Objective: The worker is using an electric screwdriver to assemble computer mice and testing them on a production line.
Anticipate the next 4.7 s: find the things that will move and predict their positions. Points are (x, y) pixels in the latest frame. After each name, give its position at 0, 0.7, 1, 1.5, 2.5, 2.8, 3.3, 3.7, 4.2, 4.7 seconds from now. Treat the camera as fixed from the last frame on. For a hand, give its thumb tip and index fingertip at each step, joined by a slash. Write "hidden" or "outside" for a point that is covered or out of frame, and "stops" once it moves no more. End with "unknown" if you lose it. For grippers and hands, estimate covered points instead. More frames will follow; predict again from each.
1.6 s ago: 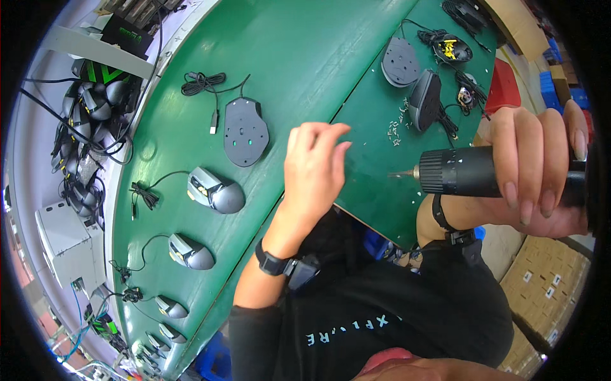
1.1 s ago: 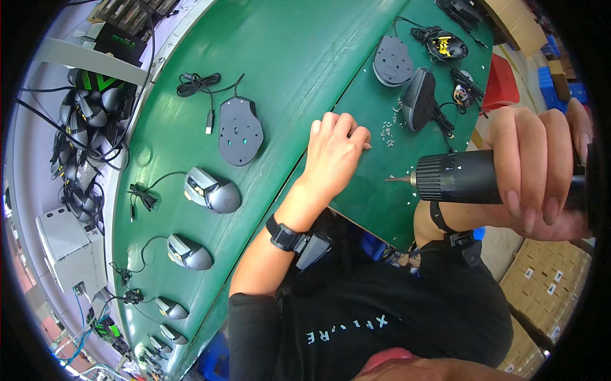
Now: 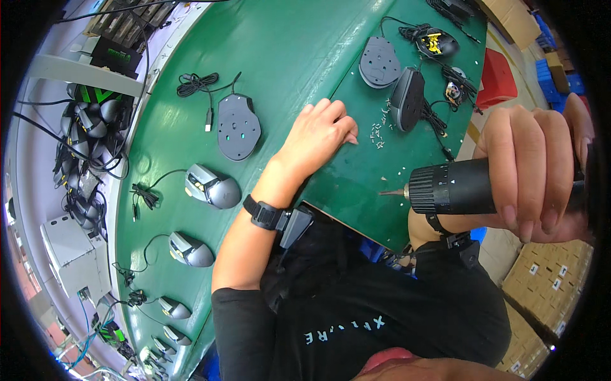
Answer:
black electric screwdriver: (482, 187) (482, 212) (480, 225) (482, 246) (437, 294) (422, 299) (399, 311) (380, 323) (406, 313) (458, 302)
wired mouse with dark gray base: (238, 127) (238, 127) (238, 127) (238, 127) (238, 127) (238, 127) (238, 127) (238, 127) (238, 127) (281, 126)
tiny silver screw: hidden hidden hidden hidden (327, 227) (323, 232) (298, 259) (268, 288) (298, 284) (327, 285)
left hand: (348, 139)/(348, 135) (351, 152)/(350, 146) (348, 155)/(348, 145) (342, 158)/(343, 146) (321, 224)/(320, 219) (315, 227)/(316, 227) (307, 237)/(314, 235) (304, 254)/(279, 238) outside (291, 119)/(279, 98)
right hand: (551, 210)/(556, 168) (562, 247)/(564, 220) (559, 266)/(563, 238) (558, 290)/(567, 264) (525, 356)/(509, 285) (513, 361)/(484, 293) (484, 378)/(450, 315) outside/(427, 324) outside/(498, 343) (515, 363)/(527, 310)

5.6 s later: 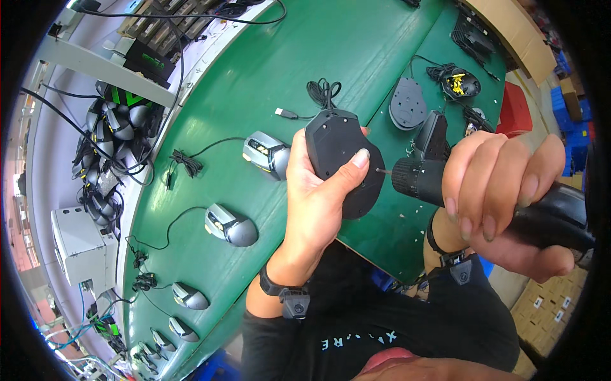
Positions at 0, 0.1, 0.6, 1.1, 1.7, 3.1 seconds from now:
black electric screwdriver: (489, 197) (486, 190) (499, 194) (541, 218) (572, 285) (517, 362)
wired mouse with dark gray base: (344, 162) (343, 160) (319, 110) (347, 78) (471, 80) (258, 186)
left hand: (369, 155)/(344, 124) (356, 146)/(346, 125) (305, 86)/(305, 84) (328, 48)/(322, 42) (463, 39)/(454, 34) (237, 195)/(231, 138)
right hand: (551, 284)/(537, 180) (547, 283)/(531, 173) (569, 277)/(574, 184) unknown

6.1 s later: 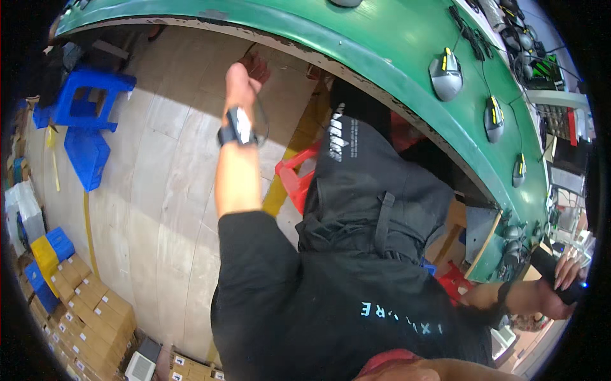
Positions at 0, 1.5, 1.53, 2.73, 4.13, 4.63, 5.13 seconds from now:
black electric screwdriver: (557, 273) (546, 245) (544, 242) (477, 195) (491, 196) stops
silver and yellow wired mouse: (519, 170) (519, 170) (519, 170) (519, 170) (500, 156) (572, 206) hidden
silver and yellow wired mouse: (494, 119) (494, 119) (494, 119) (494, 119) (476, 105) (503, 65) (589, 183)
left hand: (248, 57)/(253, 56) (264, 208)/(259, 200) (263, 211)/(257, 203) (273, 125)/(277, 120) (486, 132)/(488, 100) (520, 83)/(516, 67) unknown

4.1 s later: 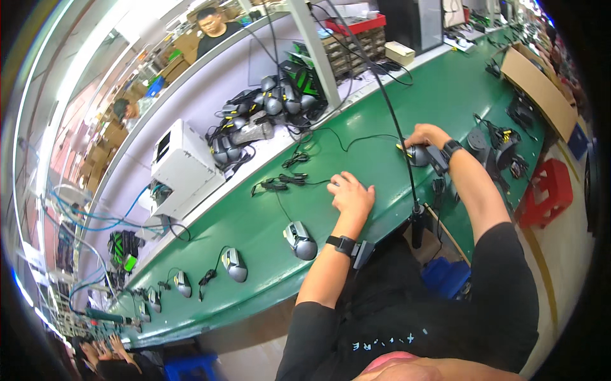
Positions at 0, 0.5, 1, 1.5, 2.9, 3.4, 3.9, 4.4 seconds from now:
silver and yellow wired mouse: (414, 154) (464, 80) (403, 207) (238, 101) (261, 71) hidden hidden hidden
silver and yellow wired mouse: (344, 189) (295, 177) (311, 231) (174, 151) (210, 123) (215, 136) (218, 139) (226, 152)
left hand: (371, 187)/(343, 174) (304, 173)/(297, 159) (317, 241)/(253, 218) (196, 170)/(145, 146) (216, 128)/(205, 118) (230, 135)/(213, 124) (225, 145)/(216, 129) (227, 154)/(224, 139)
right hand: (404, 147)/(420, 145) (465, 60)/(456, 63) (386, 234)/(380, 159) (181, 127)/(190, 112) (239, 63)/(259, 55) (260, 73)/(272, 67) (220, 80)/(226, 75) (245, 121)/(253, 119)

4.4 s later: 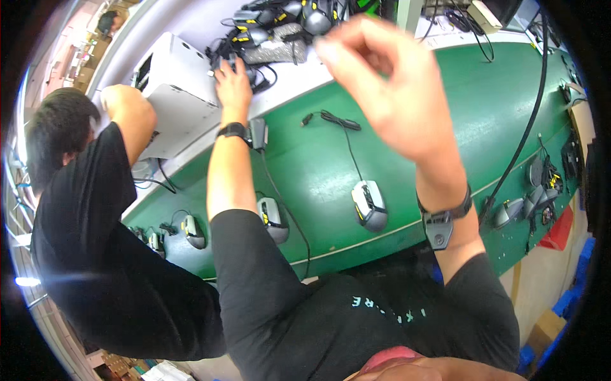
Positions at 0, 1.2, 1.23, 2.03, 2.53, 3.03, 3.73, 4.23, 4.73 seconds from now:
silver and yellow wired mouse: (239, 72) (243, 87) stops
silver and yellow wired mouse: (369, 205) (366, 200) (364, 201) (409, 245) (430, 282) (476, 297) hidden outside outside
left hand: (241, 76)/(237, 56) (352, 200)/(326, 176) (356, 207)/(326, 182) (407, 239)/(403, 215) (335, 203)/(347, 199) (382, 241)/(383, 213) (354, 233)/(361, 222) (111, 79)/(110, 80) (317, 194)/(323, 181)
right hand: (328, 61)/(339, 58) (371, 215)/(387, 190) (368, 216)/(384, 189) (419, 245)/(408, 229) (431, 293)/(427, 270) (480, 308)/(470, 248) unknown

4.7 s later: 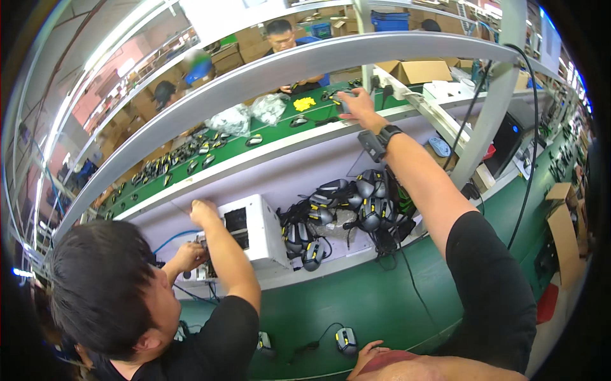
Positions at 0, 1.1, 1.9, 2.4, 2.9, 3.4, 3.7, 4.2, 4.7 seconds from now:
silver and yellow wired mouse: (344, 101) (334, 105) (334, 109) (342, 108) (338, 105) (340, 97) (341, 92) hidden hidden
left hand: (357, 329)/(360, 320) (380, 347)/(383, 341) (383, 349)/(387, 344) (384, 351)/(387, 344) (387, 353)/(390, 346) (391, 353)/(394, 348) (393, 352)/(398, 348) (381, 348)/(385, 343) (368, 349)/(370, 342)
right hand: (338, 93)/(351, 91) (323, 99)/(334, 91) (329, 90)/(337, 97) (338, 85)/(340, 88) (327, 88)/(331, 90) (332, 90)/(338, 97) (335, 80)/(341, 85) (186, 226)/(189, 223) (245, 137)/(245, 138)

